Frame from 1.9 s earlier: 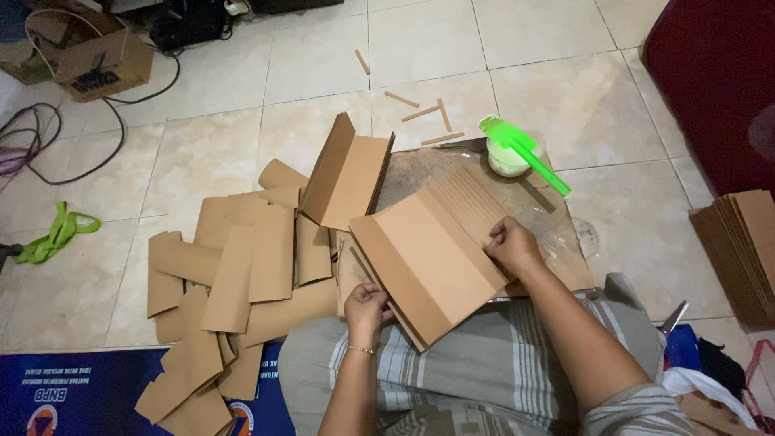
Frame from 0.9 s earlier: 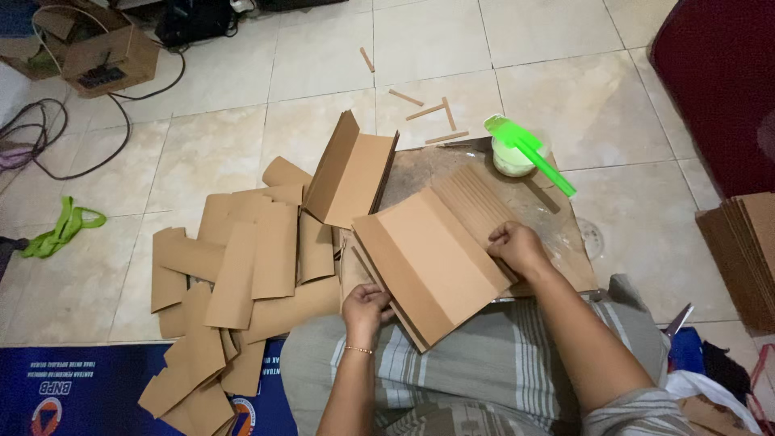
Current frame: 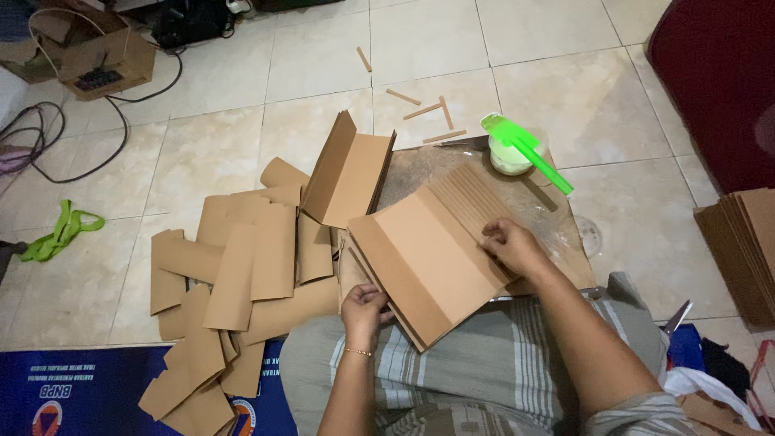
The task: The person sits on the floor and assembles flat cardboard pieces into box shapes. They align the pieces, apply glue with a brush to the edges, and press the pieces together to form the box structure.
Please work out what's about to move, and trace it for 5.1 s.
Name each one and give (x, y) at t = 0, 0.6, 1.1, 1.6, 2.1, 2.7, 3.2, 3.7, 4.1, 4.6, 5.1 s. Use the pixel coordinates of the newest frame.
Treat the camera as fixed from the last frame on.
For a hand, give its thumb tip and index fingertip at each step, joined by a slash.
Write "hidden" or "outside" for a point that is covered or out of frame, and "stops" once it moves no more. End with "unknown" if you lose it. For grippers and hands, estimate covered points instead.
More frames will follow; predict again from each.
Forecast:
left hand: (385, 292)/(382, 286) (383, 287)/(379, 284) (383, 290)/(378, 287) (383, 292)/(377, 288) (380, 295)/(371, 290) (379, 296)/(372, 291) (381, 297)/(374, 292) (377, 301)/(369, 293) (380, 297)/(363, 286) (444, 258)/(424, 224) (444, 249)/(426, 216)
right hand: (484, 243)/(487, 232) (481, 252)/(491, 239) (479, 254)/(492, 240) (480, 252)/(485, 241) (479, 254)/(486, 241) (476, 255)/(489, 241) stops

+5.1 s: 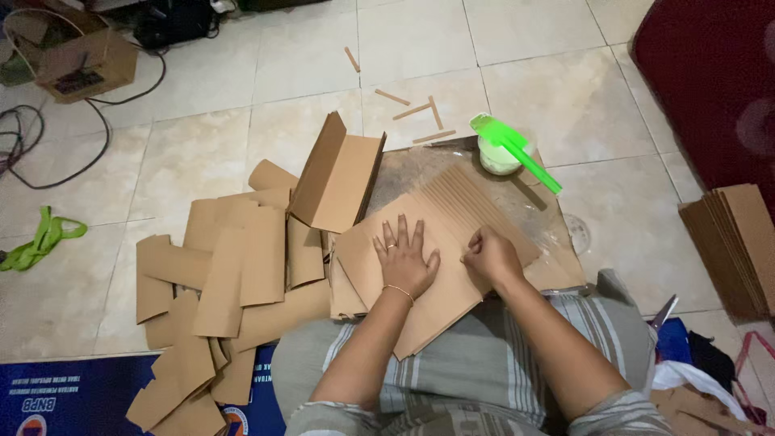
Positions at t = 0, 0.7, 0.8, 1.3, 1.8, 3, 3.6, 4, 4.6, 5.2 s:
stack of folded cardboard pieces: (337, 177) (337, 177) (337, 177) (337, 177) (337, 177) (364, 173) stops
left hand: (436, 252)/(418, 219) (441, 254)/(421, 222) (443, 253)/(422, 220) (445, 255)/(427, 222) (438, 249)/(424, 221) (442, 258)/(429, 221) (435, 249)/(423, 220) (439, 249)/(423, 217) (447, 257)/(435, 229) (466, 272)/(438, 228)
right hand: (465, 258)/(475, 247) (471, 267)/(486, 254) (479, 271)/(492, 259) (479, 278)/(490, 269) (481, 280)/(492, 270) (359, 212)/(359, 203) (468, 277)/(471, 272) (483, 279)/(490, 272) (497, 271)/(505, 265) (531, 248)/(541, 238)

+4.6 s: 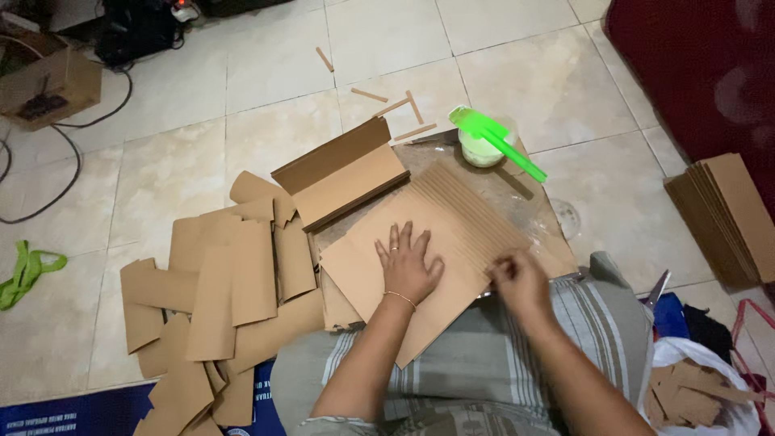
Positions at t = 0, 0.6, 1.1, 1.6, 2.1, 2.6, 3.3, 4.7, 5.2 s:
left hand: (441, 258)/(426, 230) (462, 272)/(429, 229) (463, 271)/(431, 229) (461, 271)/(429, 228) stops
right hand: (493, 267)/(500, 261) (525, 240)/(534, 229) (529, 239)/(540, 228) (524, 244)/(530, 233) (525, 244)/(538, 233) (522, 242)/(532, 230) (512, 245)/(528, 233) (513, 247)/(522, 237) (511, 247)/(522, 237)

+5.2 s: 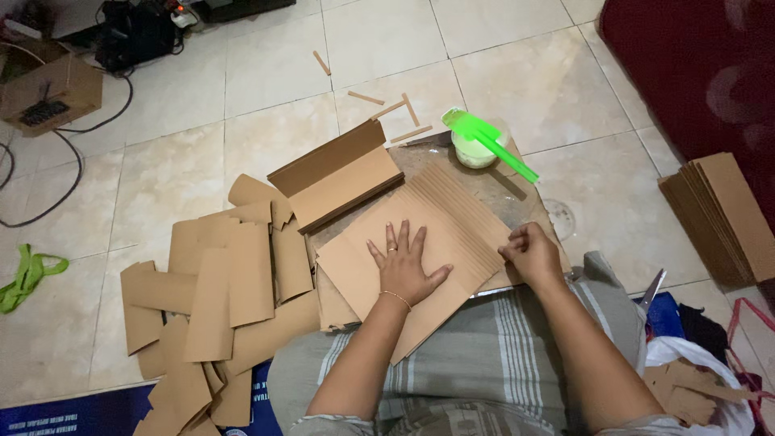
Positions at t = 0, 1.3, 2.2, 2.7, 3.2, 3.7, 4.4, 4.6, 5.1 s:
green plastic glue spatula: (488, 140) (488, 140) (488, 140) (488, 140) (488, 140) (484, 141) (505, 127) (498, 133) (489, 138)
left hand: (450, 269)/(422, 229) (449, 269)/(421, 230) (427, 257)/(415, 232) (422, 255)/(414, 232) (426, 262)/(412, 237) (433, 267)/(416, 235) stops
right hand: (502, 249)/(513, 239) (496, 254)/(507, 243) (480, 274)/(492, 265) (487, 271)/(497, 254) (483, 264)/(494, 243) (496, 161)/(497, 152) (521, 141)/(511, 132) (519, 139)/(516, 138) (511, 139)/(510, 136)

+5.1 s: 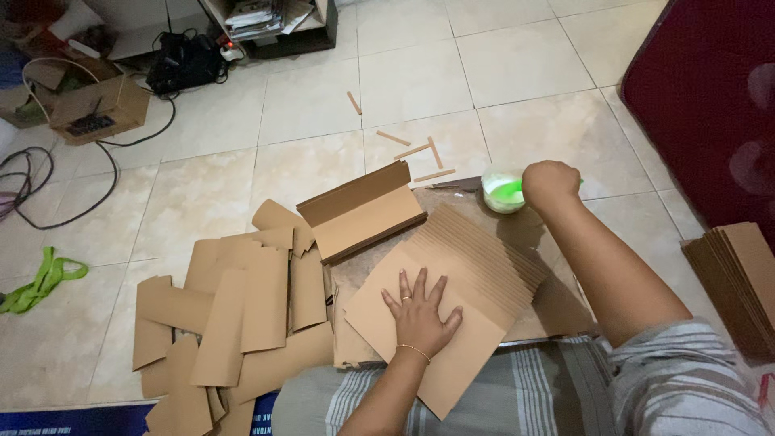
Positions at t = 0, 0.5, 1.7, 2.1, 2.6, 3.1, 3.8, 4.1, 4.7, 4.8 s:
green plastic glue spatula: (519, 188) (532, 186) (551, 327) (578, 341) (542, 315) (570, 343) (609, 319) (586, 326) (576, 232) (555, 198)
left hand: (459, 312)/(443, 278) (459, 313)/(443, 279) (481, 340)/(459, 286) stops
right hand: (544, 191)/(542, 188) (554, 186)/(552, 187) (558, 352)/(543, 338) (580, 367)/(568, 349) (549, 322)/(552, 322) (575, 358)/(576, 356) (611, 339)/(595, 324) (582, 341)/(583, 335) (590, 246)/(574, 235) (561, 209)/(554, 207)

